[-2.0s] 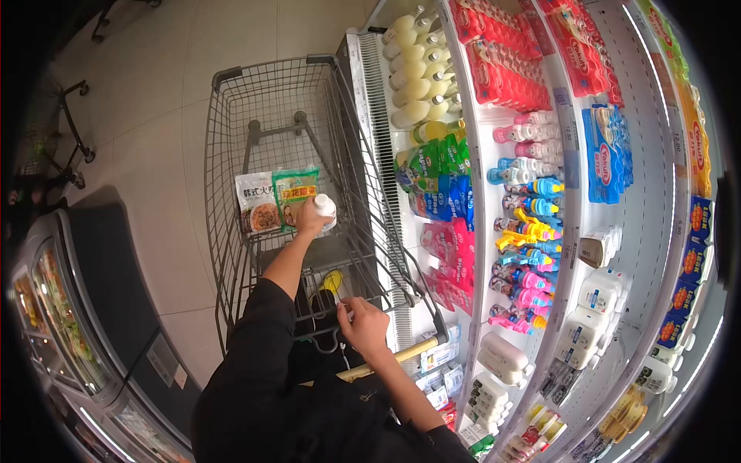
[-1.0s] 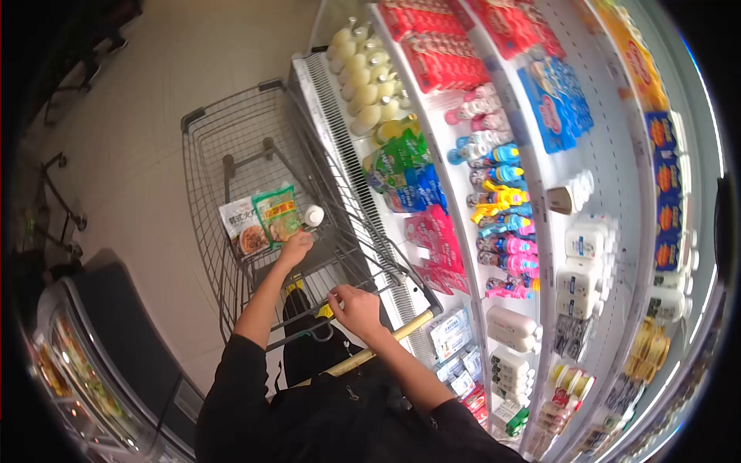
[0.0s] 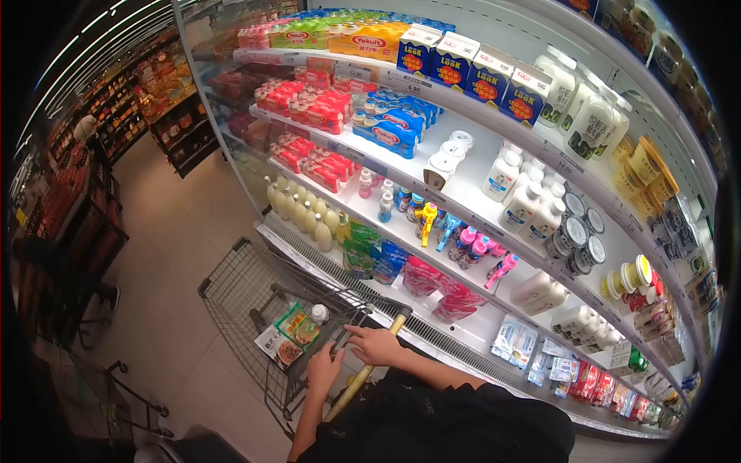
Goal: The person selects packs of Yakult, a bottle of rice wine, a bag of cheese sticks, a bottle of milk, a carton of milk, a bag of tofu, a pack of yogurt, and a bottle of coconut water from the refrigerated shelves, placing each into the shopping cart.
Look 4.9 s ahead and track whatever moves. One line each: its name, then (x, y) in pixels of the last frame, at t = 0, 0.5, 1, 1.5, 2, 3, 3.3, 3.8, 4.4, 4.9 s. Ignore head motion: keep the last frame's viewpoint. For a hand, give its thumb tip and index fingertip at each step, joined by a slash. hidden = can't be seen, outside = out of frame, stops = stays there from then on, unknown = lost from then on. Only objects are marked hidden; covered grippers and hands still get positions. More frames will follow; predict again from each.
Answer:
gray wire shopping cart: (287, 324) (277, 318) (266, 301) (257, 283) (252, 281) stops
blue Yakult pack: (384, 134) (384, 134) (384, 134) (384, 134) (378, 133) (321, 255) (313, 256) (355, 261) (357, 252) (302, 269)
left hand: (342, 350)/(334, 344) (316, 338)/(318, 334) (294, 321)/(299, 317) (290, 294)/(284, 289) (280, 281)/(274, 278) (310, 255)/(312, 241) (307, 258)/(305, 245) (333, 272)/(320, 231) (335, 266)/(323, 227) (319, 247)/(317, 236)
right hand: (354, 353)/(350, 342) (340, 335)/(341, 331) (314, 313)/(318, 311) (354, 163)/(362, 149) (388, 140)/(413, 125) (358, 244)/(352, 243) (349, 244)/(345, 239) (335, 258)/(316, 263) (340, 250)/(318, 252) (329, 246)/(325, 253)

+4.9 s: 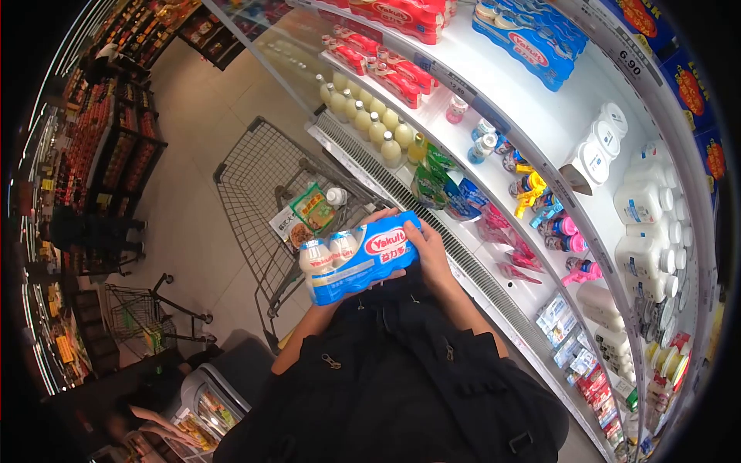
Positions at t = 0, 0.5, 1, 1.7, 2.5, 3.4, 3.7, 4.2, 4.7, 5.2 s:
gray wire shopping cart: (295, 210) (295, 210) (295, 210) (275, 202) (270, 198) (275, 195) (270, 194) (268, 192) (263, 184) (263, 188)
blue Yakult pack: (361, 257) (337, 247) (274, 247) (289, 198) (270, 161) stops
red Yakult pack: (395, 84) (395, 84) (395, 84) (395, 84) (395, 84) (395, 84) (395, 84) (395, 84) (397, 83) (371, 107)
left hand: (391, 253)/(390, 212) (373, 265)/(346, 225) (285, 256)/(281, 249) (294, 197)/(296, 199) (298, 193)/(301, 192) (281, 228)/(287, 225) (273, 223)/(276, 225) (269, 214)/(272, 215) (281, 187)/(282, 182) (279, 177)/(276, 169)
right hand: (406, 222)/(397, 223) (381, 221)/(377, 217) (326, 256)/(328, 238) (327, 242)/(328, 232) (305, 227)/(304, 224) (285, 227)/(293, 223) (276, 227)/(284, 220) (277, 153)/(280, 141) (396, 93)/(411, 77) (380, 105)/(386, 102)

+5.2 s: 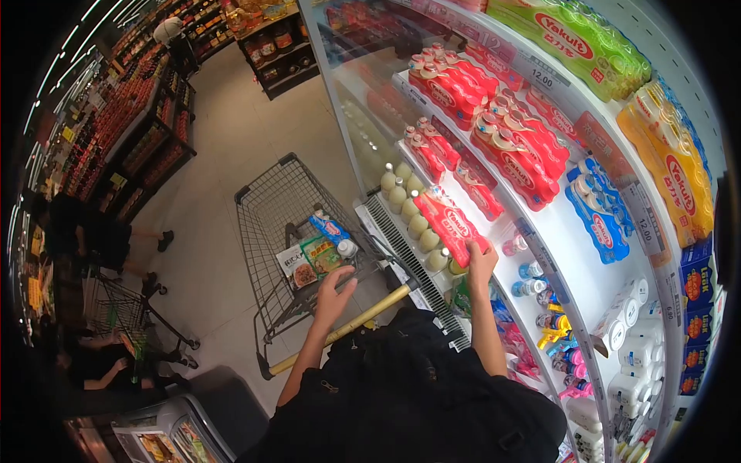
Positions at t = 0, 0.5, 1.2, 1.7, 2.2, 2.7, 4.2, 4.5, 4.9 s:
gray wire shopping cart: (308, 249) (308, 249) (308, 249) (308, 249) (308, 249) (308, 249) (296, 234) (297, 219) (299, 205)
red Yakult pack: (450, 227) (379, 267) (400, 287) (400, 290) (364, 287) (318, 294) (306, 250) (295, 242) (295, 242)
left hand: (356, 281)/(352, 269) (352, 285)/(347, 263) (383, 316)/(368, 273) (371, 315)/(341, 268) (338, 320)/(312, 277) (295, 319)/(274, 289) (314, 274)/(310, 265) (318, 287)/(317, 282) (300, 282)/(305, 283)
right hand: (469, 240)/(472, 235) (426, 259)/(420, 247) (397, 266)/(360, 265) (410, 259)/(361, 267) (416, 258)/(386, 252) (329, 288)/(336, 272) (307, 256)/(311, 251) (303, 247)/(303, 240) (332, 276)/(330, 260)

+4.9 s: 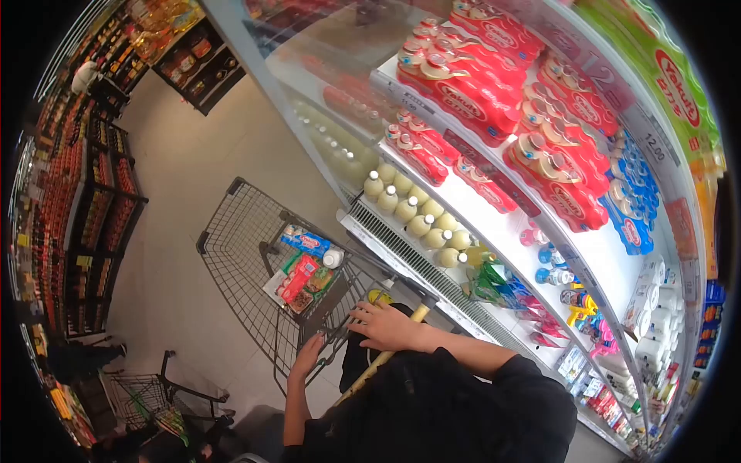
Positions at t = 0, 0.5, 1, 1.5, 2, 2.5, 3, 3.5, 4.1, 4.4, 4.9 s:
gray wire shopping cart: (289, 269) (273, 279) (228, 303) (211, 332) (216, 362) (256, 394) (328, 434) (409, 440) (423, 425) (422, 401) (447, 351)
left hand: (320, 340)/(323, 334) (305, 332)/(309, 334) (292, 330)/(298, 333) (278, 330)/(287, 330) (275, 349)/(286, 348) (299, 353)/(311, 351) (337, 373)/(347, 366) (382, 381)/(390, 370) (399, 368)/(404, 357) (398, 350)/(400, 336) (401, 325)/(402, 310)
right hand: (364, 345)/(354, 326) (341, 339)/(355, 332) (305, 323)/(319, 319) (272, 306)/(285, 297) (259, 316)/(265, 303) (270, 316)/(269, 302) (287, 345)/(282, 334) (323, 366)/(316, 363) (332, 362)/(329, 362) (327, 353)/(326, 355) (330, 332)/(327, 335)

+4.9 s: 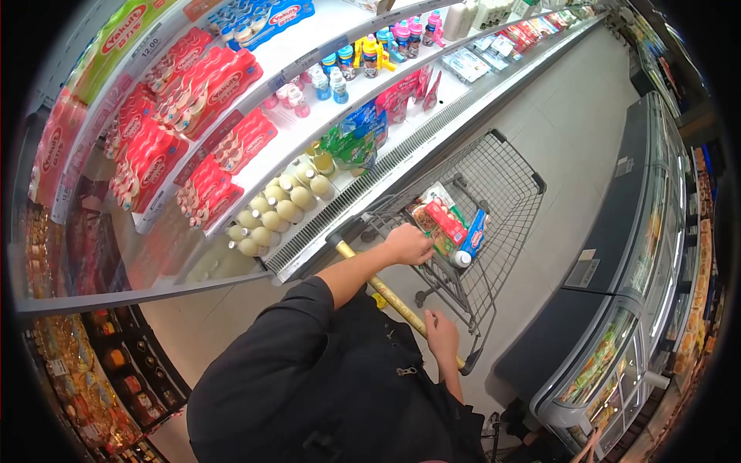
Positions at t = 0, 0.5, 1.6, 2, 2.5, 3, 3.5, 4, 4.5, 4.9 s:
gray wire shopping cart: (457, 220) (456, 218) (464, 217) (463, 205) stops
glass bottle of cloudy rice wine: (288, 210) (288, 210) (288, 210) (288, 210) (288, 213) (289, 216) (290, 221) (301, 211) (317, 214) (335, 208)
left hand: (432, 252)/(420, 249) (430, 255)/(419, 251) (317, 216)/(318, 212) (282, 214)/(267, 207) (279, 210)/(276, 199) (276, 216)/(276, 210) (278, 217)/(273, 212) (227, 178)/(213, 164) (242, 159)/(272, 149) (263, 158)/(308, 150)
right hand: (427, 313)/(431, 316) (427, 311)/(430, 312) (326, 210)/(337, 206) (311, 205)/(318, 199) (320, 203)/(326, 197) (326, 200)/(329, 197) (325, 200)/(328, 198) (305, 183)/(296, 195) (293, 231)/(289, 231) (310, 224)/(303, 221)

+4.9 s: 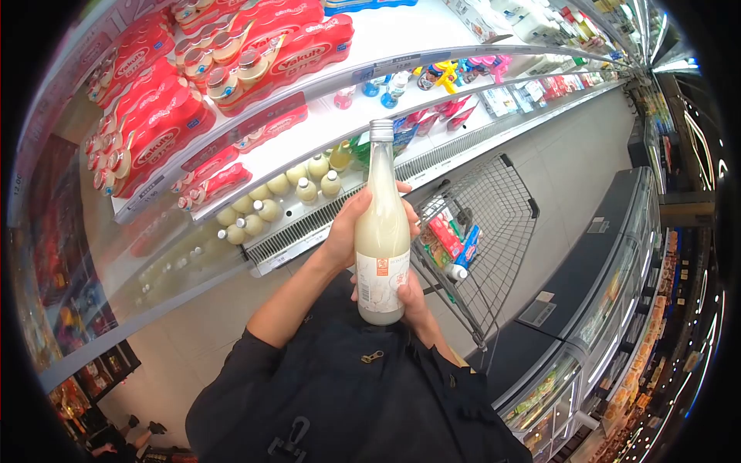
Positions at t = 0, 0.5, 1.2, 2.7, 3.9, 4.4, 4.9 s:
glass bottle of cloudy rice wine: (382, 237) (441, 241) (420, 243) (612, 276) (541, 223) (527, 217) (527, 214)
left hand: (362, 186)/(407, 187) (411, 208)/(443, 208) (391, 202)/(425, 204) (535, 246)/(528, 250) (469, 204)/(458, 207) stops
right hand: (408, 285)/(366, 259) (431, 300)/(389, 265) (414, 301)/(381, 263) (512, 304)/(499, 287) (485, 233)/(479, 232) stops

